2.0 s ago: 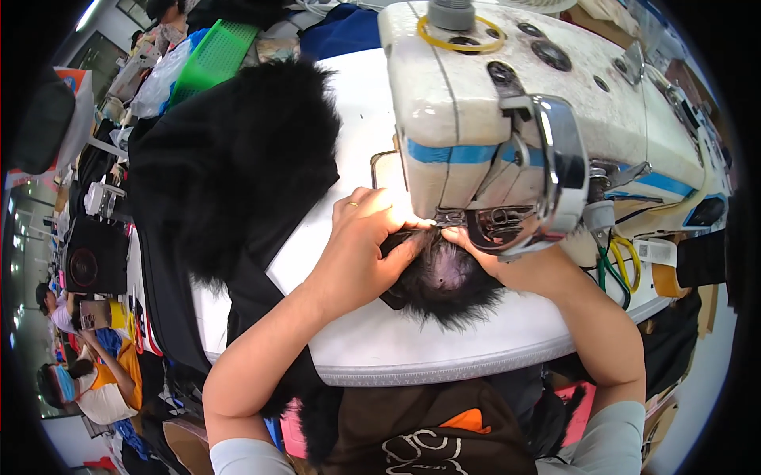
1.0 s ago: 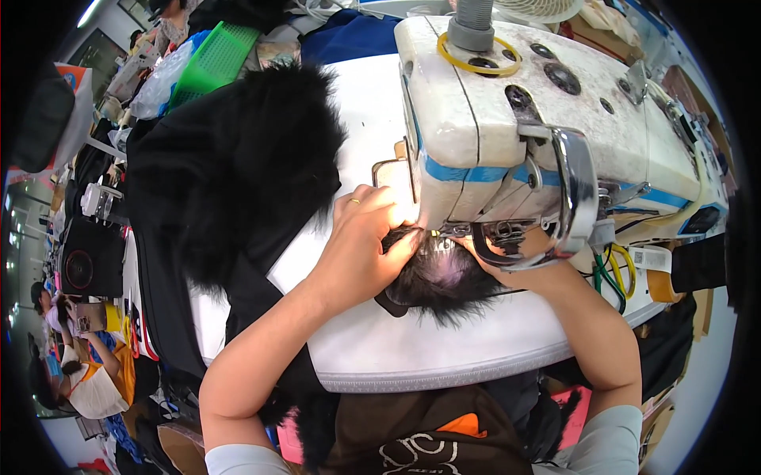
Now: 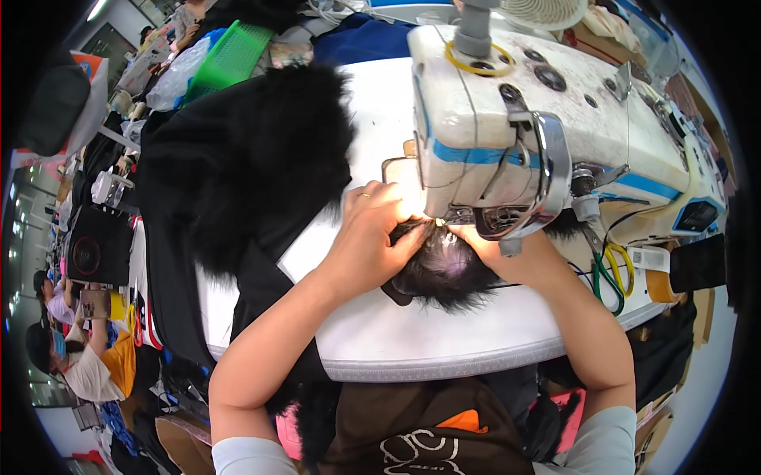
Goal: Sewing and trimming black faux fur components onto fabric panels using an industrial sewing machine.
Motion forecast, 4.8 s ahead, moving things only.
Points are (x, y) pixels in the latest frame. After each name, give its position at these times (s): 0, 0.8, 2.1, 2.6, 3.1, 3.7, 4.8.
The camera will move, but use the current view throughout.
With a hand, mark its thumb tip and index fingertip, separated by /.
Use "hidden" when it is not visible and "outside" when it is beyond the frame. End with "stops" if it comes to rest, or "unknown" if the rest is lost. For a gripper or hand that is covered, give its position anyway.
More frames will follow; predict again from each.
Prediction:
black faux fur strip: (442, 270) (454, 282) (427, 277) (429, 275) (466, 281) (460, 280) (469, 284)
scissors with green and yellow handles: (609, 264) (609, 264) (609, 264) (609, 264) (609, 264) (609, 264) (618, 320)
left hand: (417, 236)/(423, 223) (450, 234)/(419, 174) (412, 329)/(388, 342) (422, 336)/(397, 348) (445, 262)/(433, 257) (425, 242)/(427, 238) (446, 280)/(452, 273)
right hand: (473, 239)/(471, 225) (486, 308)/(487, 266) (465, 227)/(451, 253) (454, 224)/(447, 255) (508, 263)/(512, 276) (501, 246)/(509, 249) (629, 353)/(638, 307)

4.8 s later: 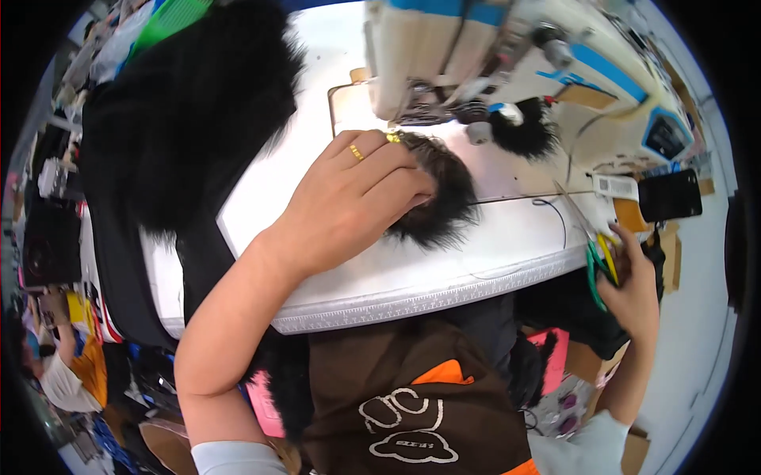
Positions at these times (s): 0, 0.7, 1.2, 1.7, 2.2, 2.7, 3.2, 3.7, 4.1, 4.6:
black faux fur strip: (438, 199) (441, 196) (424, 197) (412, 203) (420, 204) (421, 208) (406, 248) (413, 248) stops
scissors with green and yellow handles: (594, 247) (534, 273) (596, 218) (586, 202) stops
left hand: (412, 199)/(418, 187) (411, 195)/(417, 184) (392, 157)/(388, 151) (385, 150)/(380, 146) (393, 142)/(367, 148) (383, 152)/(376, 147) (385, 164)/(379, 156) (400, 157)/(376, 165) (397, 155)/(386, 155) (395, 163)/(386, 160)
right hand: (610, 281)/(614, 234) (529, 297)/(539, 252) (594, 218)/(603, 187) (452, 189)/(431, 165) (442, 175)/(437, 150) (433, 167)/(429, 151) (426, 199)/(421, 180) (439, 167)/(436, 152) (455, 181)/(436, 176) (452, 181)/(433, 175)

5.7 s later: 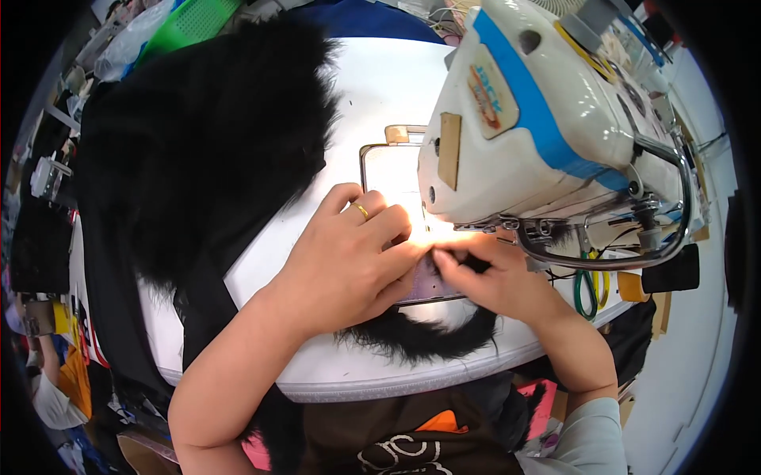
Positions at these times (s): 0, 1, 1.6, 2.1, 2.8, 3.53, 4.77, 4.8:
black faux fur strip: (428, 337) (417, 321) (427, 333) (428, 324) (427, 337) (419, 335) (427, 337) (428, 338)
left hand: (405, 273)/(412, 252) (351, 287)/(316, 304) (378, 290)/(408, 257) (402, 281)/(422, 263) (396, 291)/(417, 277) (396, 302)/(411, 280) (399, 294)/(420, 277) (399, 293)/(420, 276)
right hand: (453, 255)/(446, 252) (480, 271)/(498, 262) (456, 280)/(454, 267) (449, 276)/(439, 261) (448, 286)/(443, 270) (449, 302)/(408, 252) (456, 292)/(445, 261) (457, 285)/(450, 263)

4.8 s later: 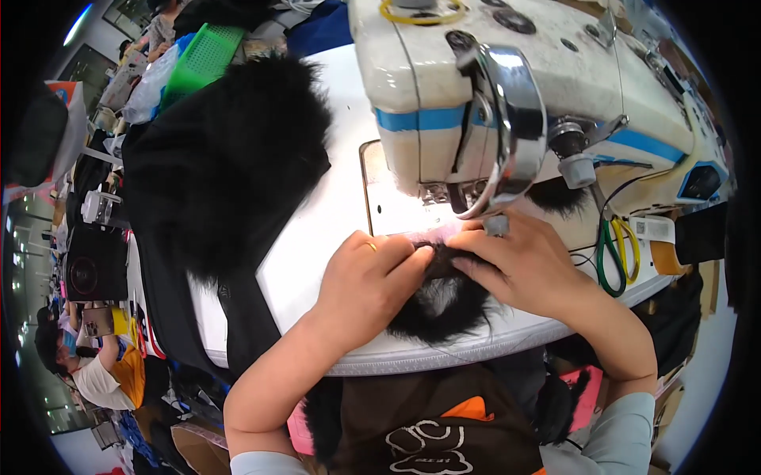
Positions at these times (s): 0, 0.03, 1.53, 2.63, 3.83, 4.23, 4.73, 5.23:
black faux fur strip: (440, 313) (440, 313) (441, 307) (440, 275) (430, 262) (434, 256) (436, 253) (435, 259)
left hand: (414, 273)/(429, 255) (414, 272)/(428, 254) (418, 261)/(424, 246) (410, 237)/(412, 225) (406, 226)/(398, 221) (410, 217)/(401, 213) (409, 212)/(400, 211) (409, 224)/(403, 216)
right hand: (468, 269)/(453, 239) (469, 262)/(458, 240) (457, 259)/(457, 243) (476, 247)/(470, 232) (478, 236)/(482, 220) (472, 212)/(469, 201) (479, 218)/(471, 206) (472, 222)/(475, 220)

